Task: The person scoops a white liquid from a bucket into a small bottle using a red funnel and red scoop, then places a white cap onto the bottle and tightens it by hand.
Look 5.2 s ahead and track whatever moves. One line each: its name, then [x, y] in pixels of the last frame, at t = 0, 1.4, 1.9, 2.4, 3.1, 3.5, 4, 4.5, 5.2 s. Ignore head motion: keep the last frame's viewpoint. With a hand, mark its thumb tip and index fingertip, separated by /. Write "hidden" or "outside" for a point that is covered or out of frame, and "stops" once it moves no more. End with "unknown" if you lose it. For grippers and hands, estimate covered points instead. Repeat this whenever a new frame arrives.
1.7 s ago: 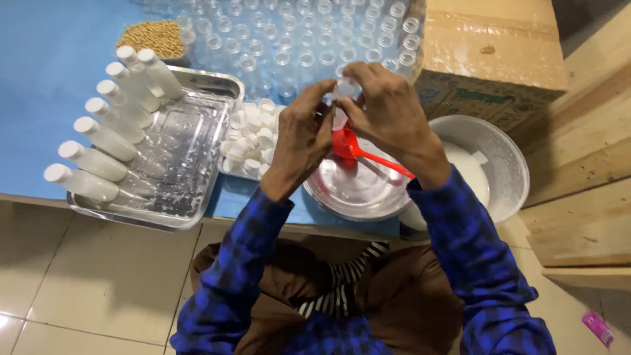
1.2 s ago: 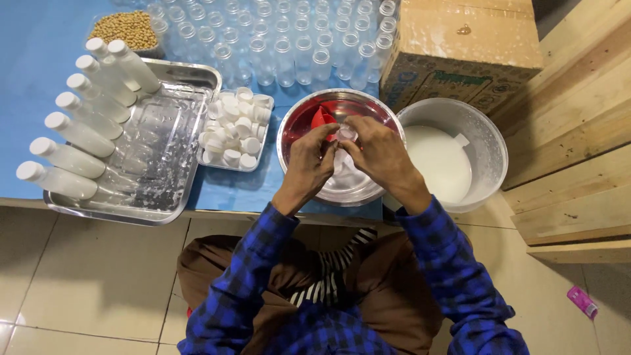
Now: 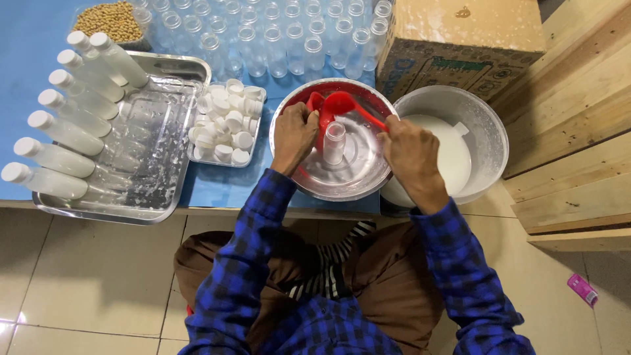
red plastic funnel: [315, 110] [349, 116] stops
red long-handled scoop: [355, 107] [464, 138] [435, 135] [425, 151] [428, 134] [422, 156] [434, 142] [439, 127] [433, 134]
left hand: [316, 114]/[312, 126] [321, 122]/[323, 139] [322, 125]/[323, 140] [322, 125]/[324, 137] [320, 124]/[321, 137] [320, 125]/[320, 137] [321, 125]/[321, 135] stops
right hand: [382, 136]/[390, 131] [472, 149]/[473, 144] [441, 145]/[438, 143] [430, 150]/[430, 153] [441, 141]/[438, 141] [428, 154]/[428, 157] [443, 143]/[441, 147] [449, 136]/[445, 134] [448, 140]/[441, 143]

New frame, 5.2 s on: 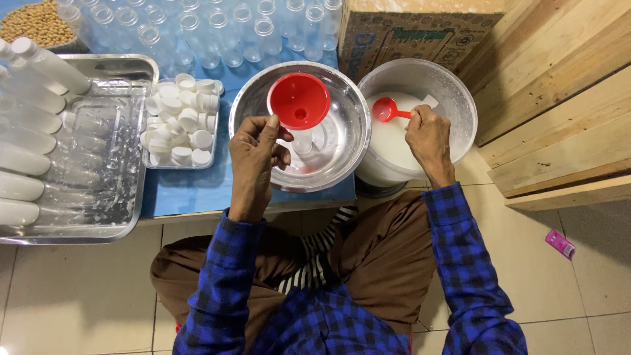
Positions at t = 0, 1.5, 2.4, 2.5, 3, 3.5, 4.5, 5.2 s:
red long-handled scoop: [395, 112] [323, 100] [399, 105] [399, 108] [396, 113] [394, 116] [403, 70] [313, 94]
right hand: [415, 116]/[409, 120] [361, 125]/[353, 103] [420, 112]/[419, 108] [415, 116]/[414, 112] [412, 120]/[410, 115] [410, 123]/[408, 117] [454, 64]/[448, 63] [351, 117]/[341, 103]

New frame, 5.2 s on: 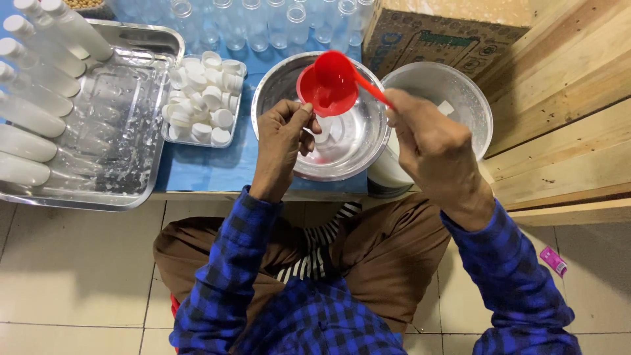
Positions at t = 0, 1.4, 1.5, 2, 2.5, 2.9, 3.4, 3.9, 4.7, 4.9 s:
red long-handled scoop: [357, 79] [415, 112] [413, 114] [412, 114] [412, 115] [430, 99] [401, 58] [354, 87] [431, 105] [419, 116]
right hand: [392, 106]/[383, 91] [432, 118]/[431, 114] [429, 119]/[427, 115] [428, 119]/[426, 115] [431, 120]/[428, 117] [464, 103]/[457, 101] [456, 62]/[456, 53] [390, 116]/[376, 109] [457, 113]/[455, 111] [438, 123]/[438, 120]

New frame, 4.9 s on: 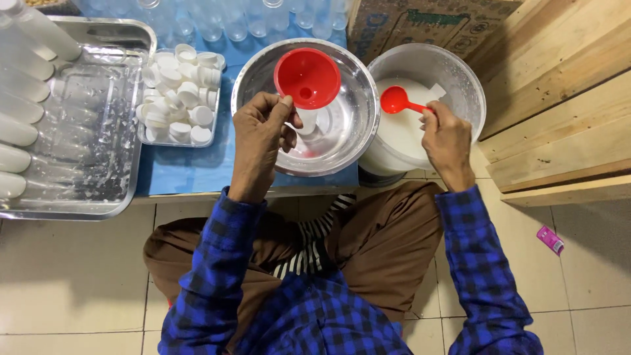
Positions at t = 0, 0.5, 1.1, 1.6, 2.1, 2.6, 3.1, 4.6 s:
red long-handled scoop: [406, 105] [402, 106] [401, 107] [421, 79] [348, 55] [326, 82] [422, 80] [415, 93]
right hand: [426, 111]/[426, 108] [418, 110]/[418, 106] [419, 111]/[419, 108] [467, 81]/[465, 77] [398, 75]/[399, 57] [365, 106]/[349, 102] [451, 93]/[449, 90] [457, 92]/[451, 91]

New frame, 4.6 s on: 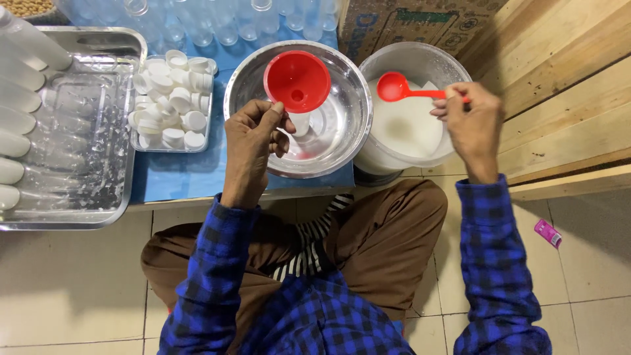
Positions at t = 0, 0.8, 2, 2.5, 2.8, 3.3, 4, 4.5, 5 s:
red long-handled scoop: [409, 93] [318, 90] [395, 109] [393, 110] [392, 112] [398, 107] [346, 65] [336, 87] [413, 104]
right hand: [451, 90]/[445, 90] [354, 108]/[344, 101] [413, 113]/[413, 109] [411, 114]/[411, 111] [411, 115]/[410, 112] [435, 105]/[429, 105] [389, 84]/[389, 74] [386, 123]/[376, 111] [435, 108]/[434, 104]

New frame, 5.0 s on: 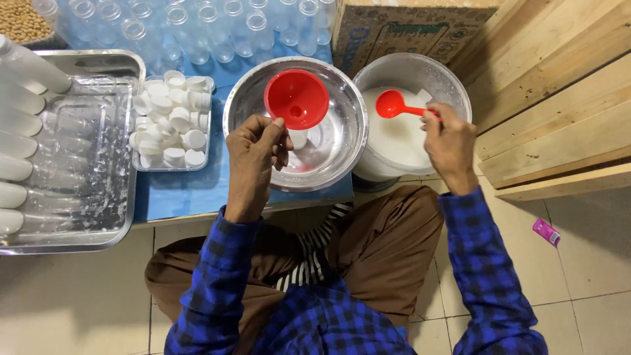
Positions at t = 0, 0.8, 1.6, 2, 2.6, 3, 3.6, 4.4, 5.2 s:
red long-handled scoop: [405, 108] [390, 118] [380, 66] [316, 85] [302, 101] [314, 103] [394, 112] [392, 118] [348, 52]
right hand: [427, 112]/[426, 108] [408, 118]/[407, 116] [442, 56]/[439, 54] [352, 101]/[350, 85] [348, 133]/[323, 125] [374, 140]/[351, 137] [410, 111]/[411, 108] [412, 110]/[411, 111] [401, 25]/[397, 21]

